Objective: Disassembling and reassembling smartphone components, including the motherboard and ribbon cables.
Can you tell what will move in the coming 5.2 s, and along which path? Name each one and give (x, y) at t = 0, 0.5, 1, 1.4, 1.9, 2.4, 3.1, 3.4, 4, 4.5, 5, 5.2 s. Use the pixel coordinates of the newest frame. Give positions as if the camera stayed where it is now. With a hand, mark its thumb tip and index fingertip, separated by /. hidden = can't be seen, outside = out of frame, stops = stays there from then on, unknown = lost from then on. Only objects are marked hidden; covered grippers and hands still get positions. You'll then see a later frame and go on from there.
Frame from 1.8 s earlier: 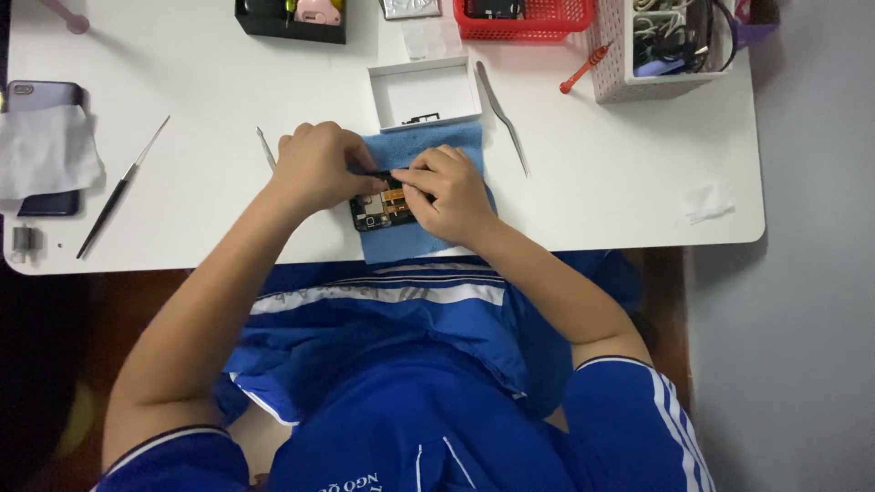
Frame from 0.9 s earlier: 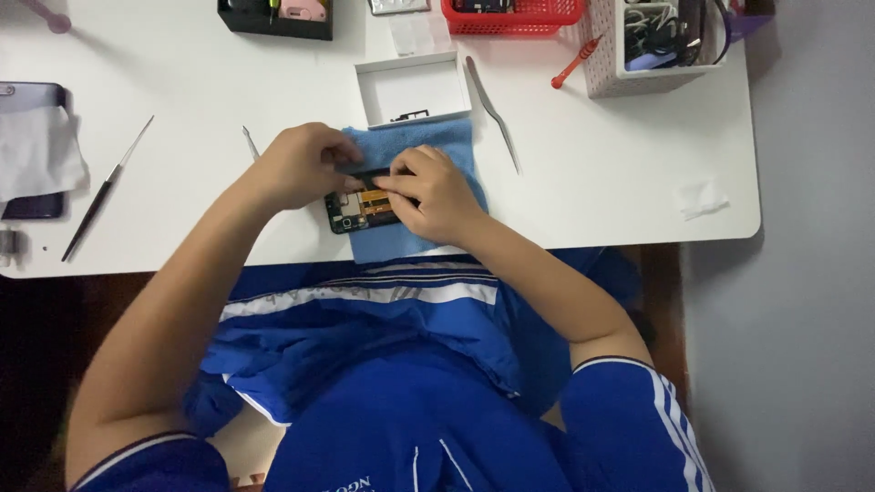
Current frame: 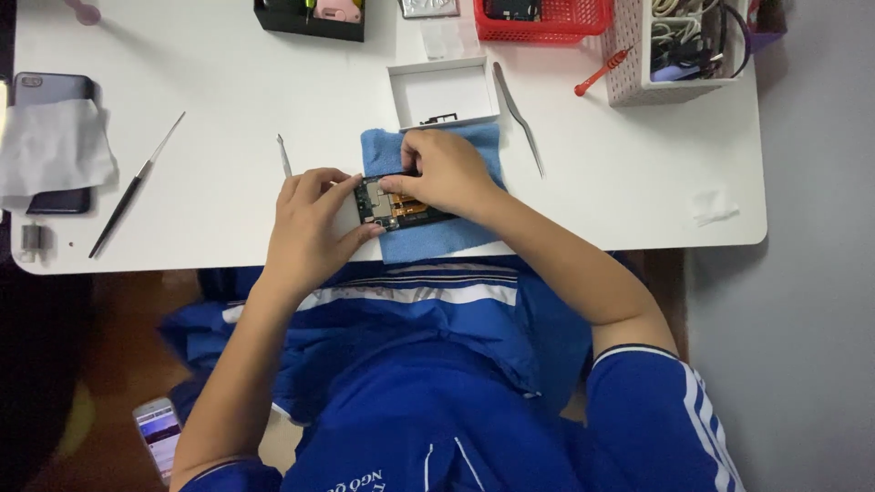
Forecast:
opened smartphone with orange ribbon cables: (410, 200) (410, 200) (410, 200) (412, 200) (411, 201) (412, 200) (410, 201) (410, 202) (409, 201) (414, 200) (436, 198) (436, 198)
left hand: (372, 229)/(359, 179) (375, 230)/(360, 181) (377, 227)/(363, 183) (371, 214)/(358, 178) (371, 213)/(355, 176) (371, 213)/(355, 177) (371, 213)/(355, 176) (371, 213)/(355, 177) (375, 214)/(358, 177) (382, 230)/(355, 173) (391, 239)/(359, 181) (397, 237)/(364, 179)
right hand: (381, 186)/(408, 170) (385, 187)/(404, 172) (383, 185)/(392, 169) (381, 186)/(392, 171) (386, 179)/(390, 171) (389, 182)/(391, 172) (384, 180)/(391, 173) (384, 183)/(391, 174) (388, 184)/(394, 169) (436, 191)/(443, 161) (455, 235)/(477, 162) (457, 237)/(480, 159)

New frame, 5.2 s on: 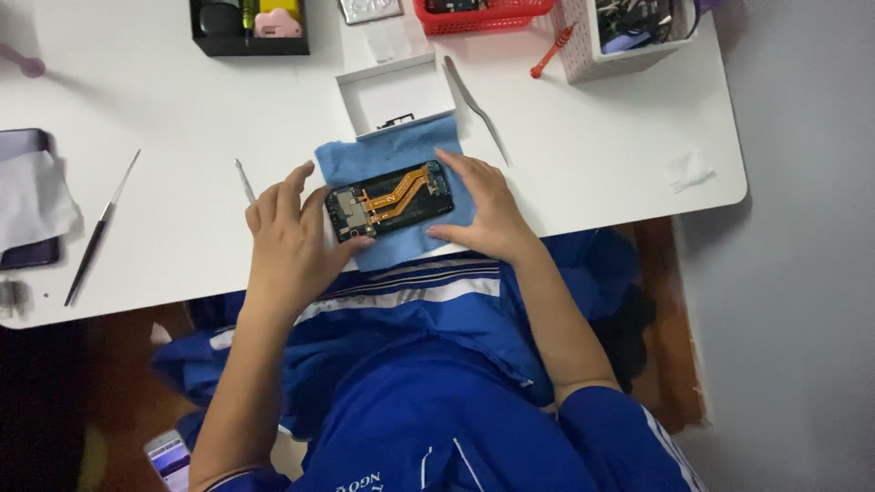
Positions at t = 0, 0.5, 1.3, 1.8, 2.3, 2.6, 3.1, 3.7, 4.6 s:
black SIM tray: (399, 119) (399, 119) (399, 119) (399, 119) (399, 119) (396, 106) (390, 83) hidden hidden
left hand: (368, 244)/(324, 191) (381, 239)/(344, 184) (377, 238)/(349, 183) (378, 240)/(351, 183) (379, 239)/(355, 177) (377, 237)/(355, 175) stops
right hand: (429, 236)/(439, 155) (430, 234)/(456, 147) (434, 234)/(465, 148) (454, 210)/(469, 160) (413, 130)/(399, 100) (413, 130)/(413, 119) (393, 90)/(391, 81) (376, 125)/(373, 108) (390, 132)/(383, 123)

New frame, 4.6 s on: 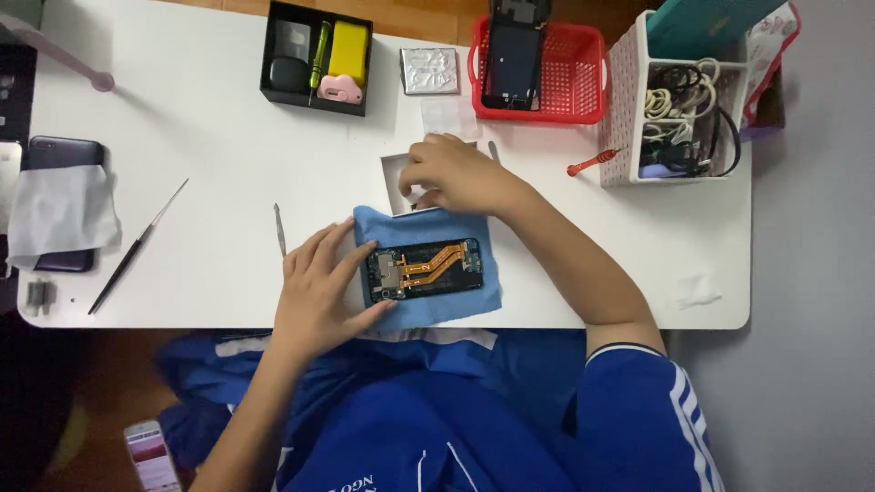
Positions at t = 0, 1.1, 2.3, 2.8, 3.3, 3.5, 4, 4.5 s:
tiny black camera module: (413, 205) (373, 270) (376, 297) (372, 292) hidden hidden hidden hidden
left hand: (388, 305)/(374, 243) (379, 273)/(375, 246) (372, 295)/(377, 288) (365, 294)/(372, 283) (364, 297)/(374, 285) (367, 299)/(371, 285) stops
right hand: (419, 206)/(414, 197) (383, 271)/(375, 270) (478, 268)/(470, 262) stops

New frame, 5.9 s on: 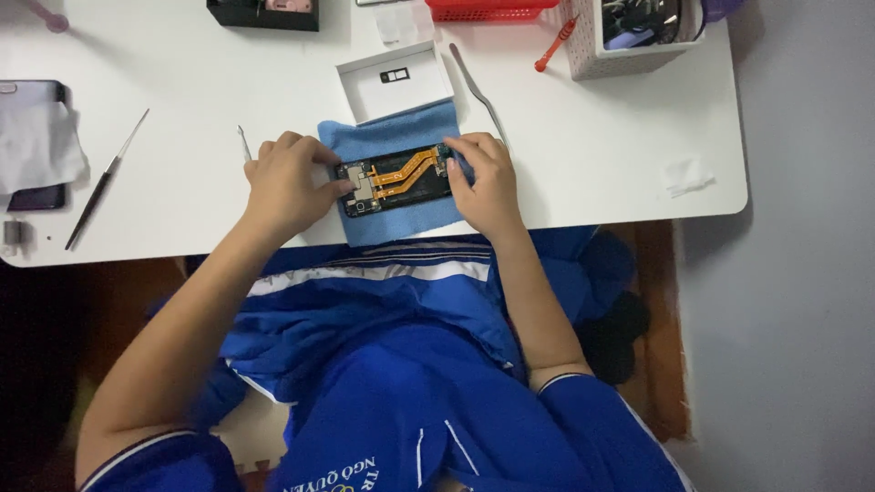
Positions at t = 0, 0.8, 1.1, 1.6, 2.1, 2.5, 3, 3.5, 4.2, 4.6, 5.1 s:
black phone midframe: outside outside outside outside outside outside outside outside (400, 168) (397, 176) (398, 180)
black SIM tray: (394, 75) (394, 75) (396, 87) (387, 103) (389, 122) (387, 102) stops
left hand: (344, 187)/(331, 162) (378, 130)/(338, 29) (365, 123)/(355, 33) (366, 122)/(363, 45) (368, 137)/(363, 61) (367, 124)/(355, 46) (372, 124)/(351, 40) (367, 115)/(343, 33) (369, 219)/(349, 113) (362, 220)/(353, 153) (363, 217)/(356, 157)
right hand: (451, 157)/(443, 144) (451, 160)/(443, 145) (451, 161)/(443, 146) (450, 160)/(442, 144) (446, 158)/(438, 149) (449, 158)/(442, 145) outside outside (403, 195)/(396, 193) (409, 204)/(406, 204) (441, 201)/(444, 142)

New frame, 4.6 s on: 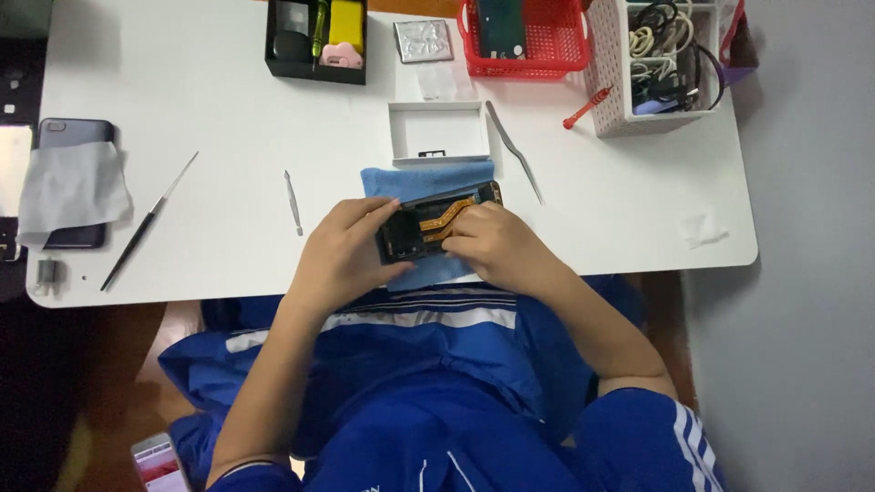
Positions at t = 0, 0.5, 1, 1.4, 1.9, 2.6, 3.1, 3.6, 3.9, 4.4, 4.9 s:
opened smartphone with orange ribbon cables: (432, 227) (437, 226) (435, 226) (438, 222) (439, 220) (434, 197) (421, 197) (430, 204) (444, 203) (447, 227) (443, 218)
black phone midframe: (437, 221) (438, 225) (436, 226) (439, 222) (440, 221) (436, 196) (422, 196) (432, 202) (445, 203) (448, 227) (444, 217)
left hand: (401, 264)/(399, 200) (402, 261)/(401, 203) (405, 260)/(399, 208) (409, 252)/(398, 211) (405, 256)/(397, 207) (387, 209)/(390, 196) (394, 207)/(394, 202) (400, 200)/(397, 190) (418, 205)/(420, 211) (422, 221)/(431, 225) (396, 200)/(399, 196)
right hand: (447, 249)/(443, 248) (477, 246)/(483, 191) (472, 241)/(475, 194) (470, 237)/(472, 196) (475, 239)/(475, 201) (472, 189)/(480, 192) (434, 195)/(433, 192) (477, 201)/(473, 199) (451, 231)/(457, 210) (476, 242)/(476, 234) (487, 247)/(494, 244)

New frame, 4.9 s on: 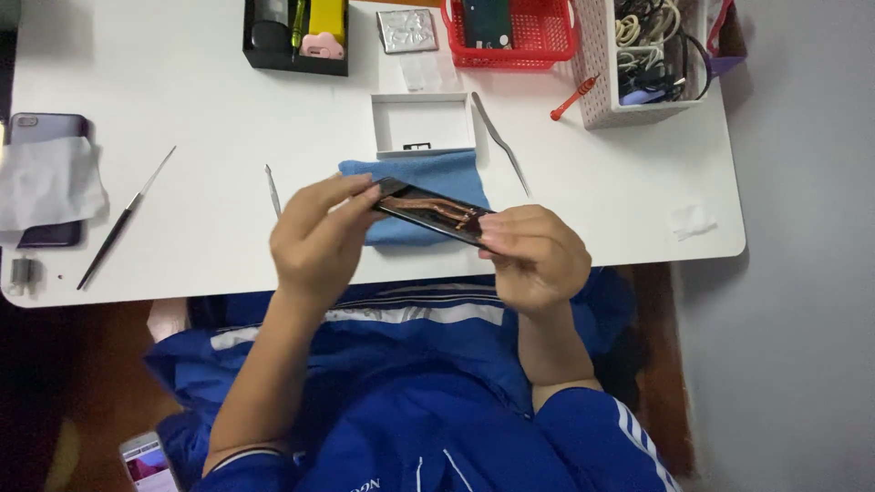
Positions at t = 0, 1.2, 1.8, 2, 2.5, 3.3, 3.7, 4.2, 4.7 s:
opened smartphone with orange ribbon cables: (429, 213) (459, 216) (412, 211) (410, 217) (414, 223) (460, 202) (438, 246) (431, 235) (433, 223)
black phone midframe: (429, 212) (459, 215) (412, 209) (410, 214) (414, 222) (460, 202) (438, 246) (431, 235) (433, 223)
blue cloth: (414, 198) (414, 198) (414, 198) (414, 198) (414, 198) (423, 216) (414, 231) (422, 229) (422, 229)
left hand: (380, 195)/(383, 191) (389, 218)/(382, 205) (355, 201)/(334, 182) (377, 218)/(363, 204) (376, 223)/(383, 228) (382, 247)/(364, 192) (369, 265)/(363, 197) (384, 285)/(356, 239) (390, 297)/(367, 257)
right hand: (473, 242)/(480, 239) (529, 220)/(531, 219) (449, 224)/(464, 227) (452, 232)/(461, 234) (456, 225)/(456, 210) (516, 188)/(494, 171) (492, 228)/(472, 222) (485, 213)/(465, 214) (489, 201)/(468, 190)

